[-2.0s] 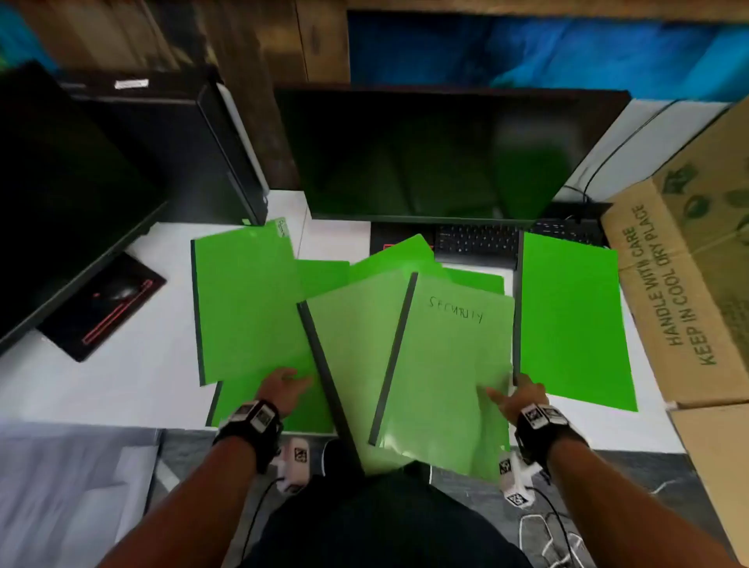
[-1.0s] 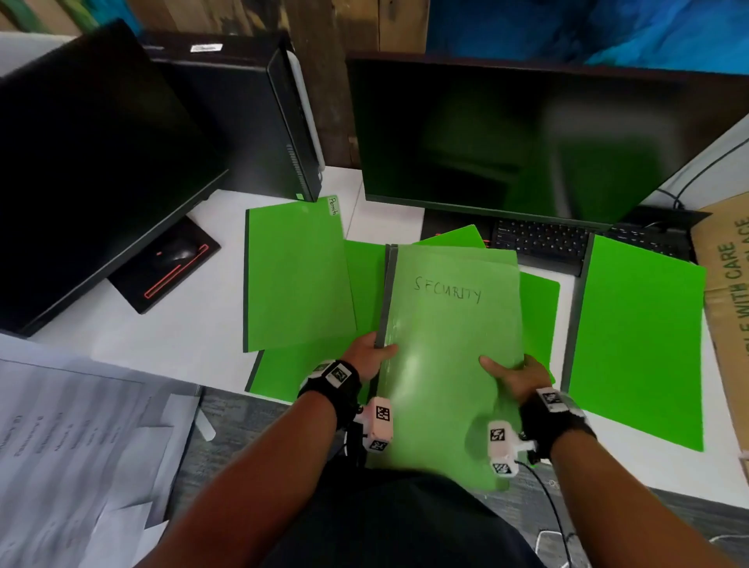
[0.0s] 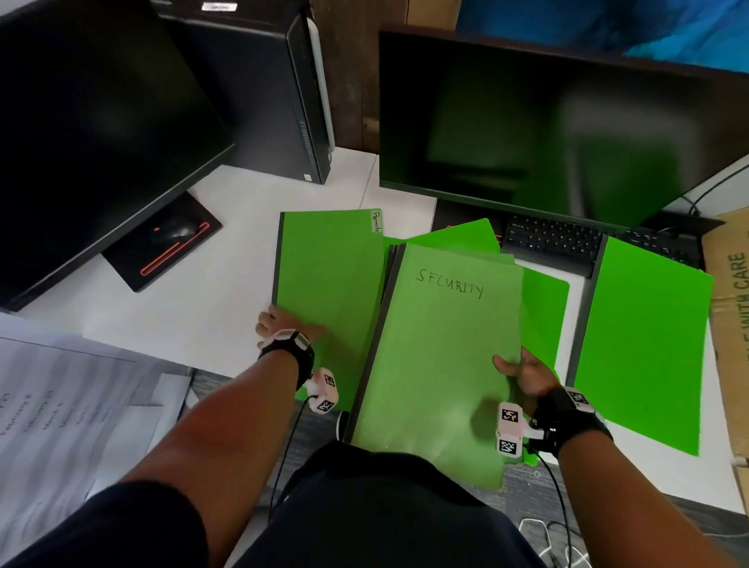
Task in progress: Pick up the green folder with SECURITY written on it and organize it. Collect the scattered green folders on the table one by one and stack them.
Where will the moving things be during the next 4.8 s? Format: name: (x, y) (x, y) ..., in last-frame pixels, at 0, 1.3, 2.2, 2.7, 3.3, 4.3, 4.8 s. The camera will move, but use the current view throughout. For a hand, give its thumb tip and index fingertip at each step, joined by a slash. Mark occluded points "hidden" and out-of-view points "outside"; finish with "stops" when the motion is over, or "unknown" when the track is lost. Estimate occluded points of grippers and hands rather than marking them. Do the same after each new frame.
green folder with white Permits label: (330, 293) (412, 350) (385, 323) (386, 327) (373, 326) (336, 312) (311, 302)
plain bright green folder: (466, 235) (466, 235) (478, 319) (477, 317) (468, 315) (476, 365) (472, 344)
plain bright green folder: (543, 316) (543, 316) (543, 316) (567, 306) (559, 310) (534, 484) (546, 481)
left hand: (331, 331)/(272, 313) (362, 360)/(356, 339) (336, 324)/(340, 315) (339, 326)/(341, 313) (329, 325)/(335, 314) (296, 315)/(290, 321) (269, 305)/(269, 304)
right hand: (493, 363)/(493, 347) (481, 338)/(488, 337) (503, 343)/(565, 356) (495, 350)/(555, 358) (493, 349)/(526, 359) (534, 391)/(555, 388) (574, 384)/(570, 354)

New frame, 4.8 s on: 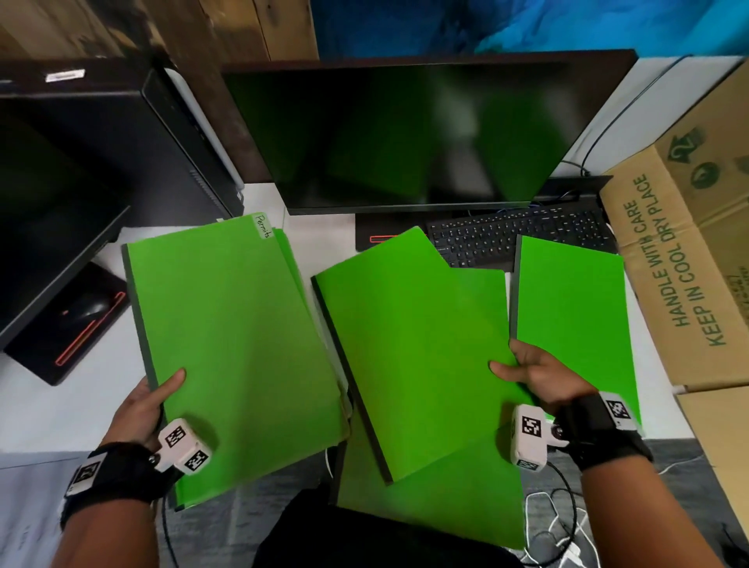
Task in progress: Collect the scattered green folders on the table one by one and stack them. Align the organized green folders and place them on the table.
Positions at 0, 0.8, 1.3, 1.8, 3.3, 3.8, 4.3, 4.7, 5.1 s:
green folder with white Permits label: (234, 351) (334, 268) (399, 214) (390, 215) hidden hidden hidden hidden hidden
plain bright green folder: (410, 349) (338, 296) (306, 290) (322, 304) (278, 282) (277, 237) hidden hidden hidden
plain bright green folder: (451, 486) (373, 441) (370, 420) (385, 450) hidden hidden hidden hidden hidden
bright green folder with grey spine: (573, 322) (573, 322) (573, 322) (570, 342) (396, 344) (369, 314) (357, 337) (366, 319) (355, 321)
left hand: (185, 367)/(188, 366) (284, 371)/(293, 360) (291, 343)/(284, 330) (300, 349)/(298, 337) (303, 345)/(303, 341) (316, 311)/(311, 307) (277, 271)/(280, 246) (270, 276)/(283, 267) (285, 305)/(296, 308)
right hand: (495, 368)/(502, 334) (410, 341)/(420, 313) (404, 343)/(413, 311) (471, 378)/(519, 365) (468, 362)/(487, 366) (423, 332)/(435, 303) (432, 319)/(445, 294) (435, 309)/(454, 281) (427, 312)/(442, 291)

